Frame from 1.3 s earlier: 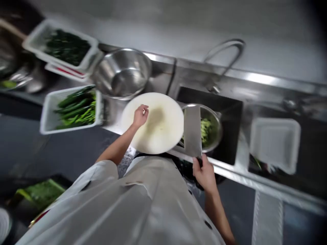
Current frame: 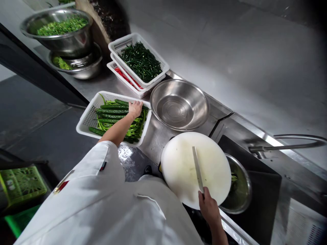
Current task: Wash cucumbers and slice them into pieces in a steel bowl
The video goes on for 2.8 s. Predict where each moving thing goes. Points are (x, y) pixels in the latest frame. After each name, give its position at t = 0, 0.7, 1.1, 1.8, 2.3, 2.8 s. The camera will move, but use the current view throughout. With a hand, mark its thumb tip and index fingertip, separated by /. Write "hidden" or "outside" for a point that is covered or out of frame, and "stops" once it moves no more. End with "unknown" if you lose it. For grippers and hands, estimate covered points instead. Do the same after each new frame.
steel cleaver: (198, 171) (198, 170) (206, 169) (251, 231) (231, 190) (230, 198)
bunch of three whole cucumbers: (117, 107) (100, 88) (151, 110) (203, 159) (200, 161) (196, 160)
left hand: (142, 110)/(142, 104) (101, 72)/(101, 72) (162, 95)/(160, 96) (222, 175)/(221, 164) (205, 167)/(205, 163) (200, 181)/(210, 166)
right hand: (200, 192)/(198, 190) (200, 191)/(199, 190) (204, 190)/(205, 192) outside (227, 217)/(224, 209) (229, 229)/(225, 222)

